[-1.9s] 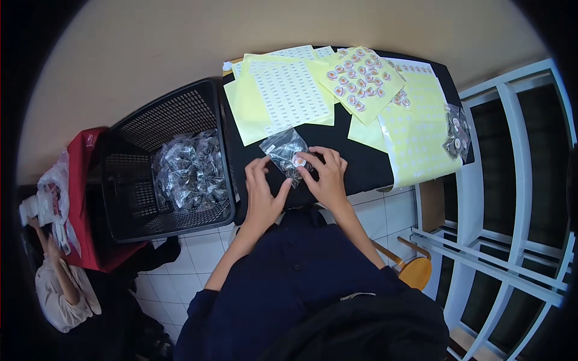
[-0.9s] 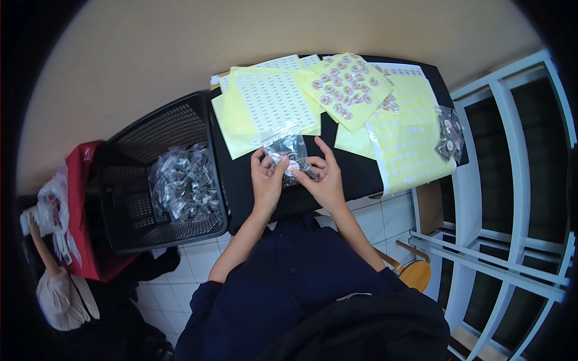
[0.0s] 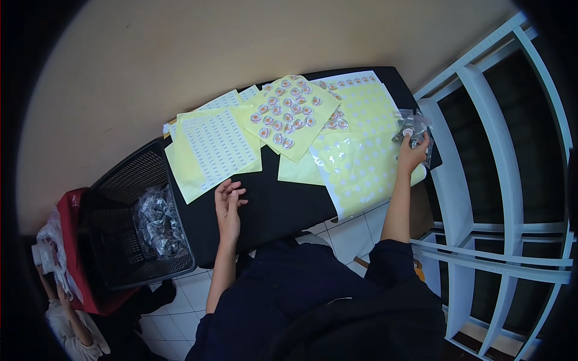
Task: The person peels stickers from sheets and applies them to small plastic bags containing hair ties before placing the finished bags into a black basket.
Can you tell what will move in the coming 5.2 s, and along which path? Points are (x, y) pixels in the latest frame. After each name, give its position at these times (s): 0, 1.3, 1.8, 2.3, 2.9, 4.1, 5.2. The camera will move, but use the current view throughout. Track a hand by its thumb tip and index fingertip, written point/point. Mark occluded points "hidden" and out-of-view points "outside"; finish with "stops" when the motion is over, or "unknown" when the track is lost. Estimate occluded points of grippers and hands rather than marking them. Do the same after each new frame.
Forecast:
clear zip bag of dark hair ties: (411, 128) (398, 135) stops
clear zip bag of dark hair ties: hidden hidden (165, 216) (158, 217) (200, 224) (226, 222) (226, 222)
left hand: (234, 191)/(230, 180) (200, 235)/(194, 240) (167, 219)/(168, 219) (145, 231)/(144, 219) (179, 215)/(184, 212) (190, 198)/(171, 185) (197, 183)/(201, 177)
right hand: (407, 133)/(424, 132) (166, 255)/(160, 249) (163, 243)/(158, 236) (145, 207)/(146, 205) (187, 212)/(187, 210) (202, 189)/(201, 169) (204, 180)/(204, 174)

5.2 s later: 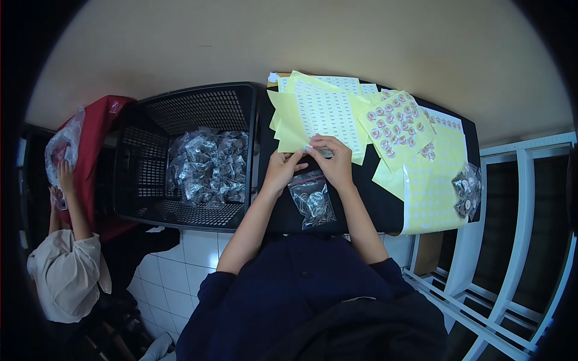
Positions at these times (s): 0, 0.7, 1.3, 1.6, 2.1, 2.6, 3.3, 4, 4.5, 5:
clear zip bag of dark hair ties: (312, 199) (311, 202) (308, 201) (306, 199) (328, 202) (487, 162) (475, 160) stops
clear zip bag of dark hair ties: hidden hidden hidden hidden hidden hidden hidden hidden (228, 179) (236, 158)
small white label: (307, 148) (297, 189) (296, 187) (295, 186) hidden hidden hidden hidden hidden hidden
left hand: (300, 150)/(303, 144) (290, 188)/(287, 172) (288, 186)/(286, 168) (294, 189)/(286, 169) (320, 194)/(309, 171) (343, 189)/(337, 170) (224, 194)/(217, 187) (229, 190)/(219, 194) (227, 180)/(229, 179) (234, 182)/(224, 168)
right hand: (311, 150)/(313, 145) (305, 191)/(309, 187) (302, 189)/(307, 186) (301, 189)/(309, 184) (334, 213)/(344, 184) (483, 163)/(491, 171) (444, 147)/(457, 142) (225, 199)/(219, 194) (222, 189)/(218, 183) (241, 153)/(247, 132)

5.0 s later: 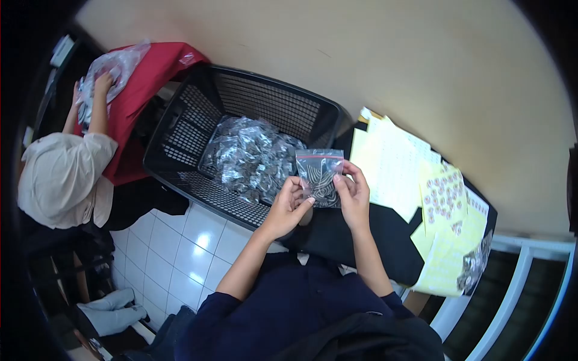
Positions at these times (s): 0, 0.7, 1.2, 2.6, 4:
clear zip bag of dark hair ties: (320, 178) (387, 238) (366, 247) stops
small white label: hidden hidden hidden (377, 194) (358, 226)
left hand: (312, 200)/(307, 183) (396, 228)/(396, 224) (363, 230)/(368, 229) (373, 196)/(374, 190) (353, 228)/(357, 211)
right hand: (335, 179)/(344, 161) (402, 229)/(402, 224) (383, 238)/(377, 233) (382, 199)/(385, 192) (365, 230)/(368, 231)

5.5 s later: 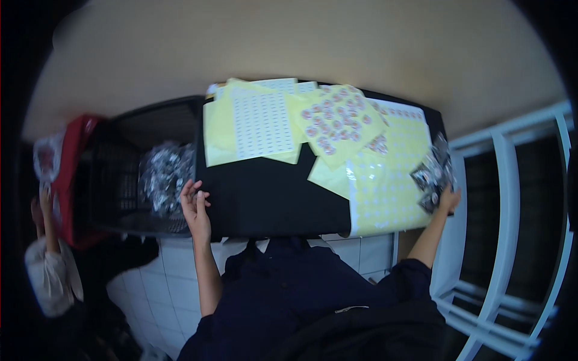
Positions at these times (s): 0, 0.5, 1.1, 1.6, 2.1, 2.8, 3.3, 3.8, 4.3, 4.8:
clear zip bag of dark hair ties: (437, 192) hidden hidden hidden hidden (398, 180) (346, 188) (325, 199) stops
clear zip bag of dark hair ties: hidden hidden hidden (134, 160) (259, 195) (264, 181) stops
left hand: (199, 192)/(190, 180) (175, 191)/(169, 189) (169, 189)/(162, 193) (130, 160)/(131, 160) (245, 179)/(245, 177) (330, 190)/(330, 170) (338, 166)/(337, 172) (316, 169)/(311, 156) (342, 156)/(349, 140) (343, 159)/(345, 138)
right hand: (448, 182)/(459, 188) (224, 194)/(216, 185) (160, 215)/(153, 209) (182, 193)/(179, 180) (311, 190)/(334, 170) (394, 204)/(401, 192) (346, 215)/(349, 203) (347, 153)/(347, 147) (364, 137)/(360, 132) (360, 138)/(360, 137)

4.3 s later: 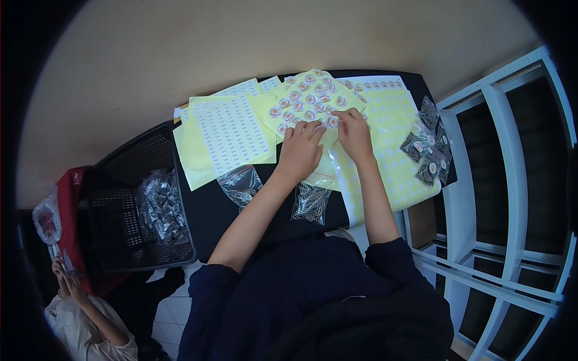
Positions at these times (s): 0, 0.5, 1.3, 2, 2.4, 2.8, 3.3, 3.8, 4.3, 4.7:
clear zip bag of dark hair ties: (312, 197) (312, 197) (312, 197) (318, 185) (318, 185) (319, 185) (318, 186) (313, 187) (319, 190) (314, 190)
small white label: hidden hidden hidden (309, 170) (308, 171) (308, 172) (304, 173) (298, 172) (305, 177) (300, 180)
round pink and white sticker: (332, 122) (334, 125) (340, 181) (329, 191) (323, 193) (322, 191) (319, 194) (315, 194) (322, 198) (318, 198)
left hand: (320, 148)/(323, 129) (323, 150)/(320, 127) (312, 165)/(303, 141) (318, 203)/(316, 181) (316, 203)/(315, 179) (317, 199)/(317, 182) (317, 197)/(318, 183) (312, 184)/(314, 183) (320, 195)/(321, 187) (313, 192)/(314, 188)
right hand: (341, 122)/(335, 117) (337, 123)/(336, 122) (339, 181)/(339, 180) (331, 192)/(335, 184) (327, 194)/(340, 177) (326, 193)/(340, 174) (323, 190)/(341, 168) (318, 196)/(340, 168) (326, 191)/(342, 169) (319, 197)/(336, 172)

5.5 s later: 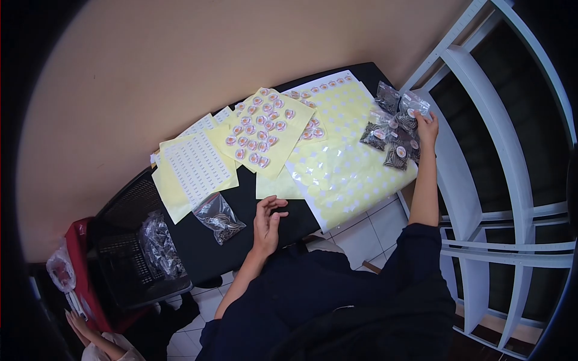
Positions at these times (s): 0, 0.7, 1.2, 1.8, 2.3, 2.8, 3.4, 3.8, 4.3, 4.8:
clear zip bag of dark hair ties: (377, 132) (377, 132) (365, 148) (355, 155) (283, 190) (267, 198) (260, 198) (260, 194) (258, 195) (268, 198)
round pink and white sticker: (379, 134) (378, 133) (369, 150) (370, 157) (300, 190) (273, 201) (258, 201) (258, 196) (258, 197) (267, 201)
left hand: (278, 211)/(275, 196) (280, 211)/(280, 200) (282, 211)/(281, 201) (288, 208)/(286, 196) (282, 201)/(274, 179) (273, 209)/(262, 187) (265, 209)/(255, 187) (264, 205)/(255, 183) (261, 202)/(253, 184) (268, 208)/(259, 189)
right hand: (413, 111)/(424, 111) (379, 138)/(384, 132) (370, 151)/(374, 149) (352, 166)/(377, 139) (302, 194)/(306, 186) (278, 201)/(279, 198) (263, 197)/(265, 192) (263, 193)/(264, 189) (262, 195)/(264, 189) (268, 196)/(281, 159)

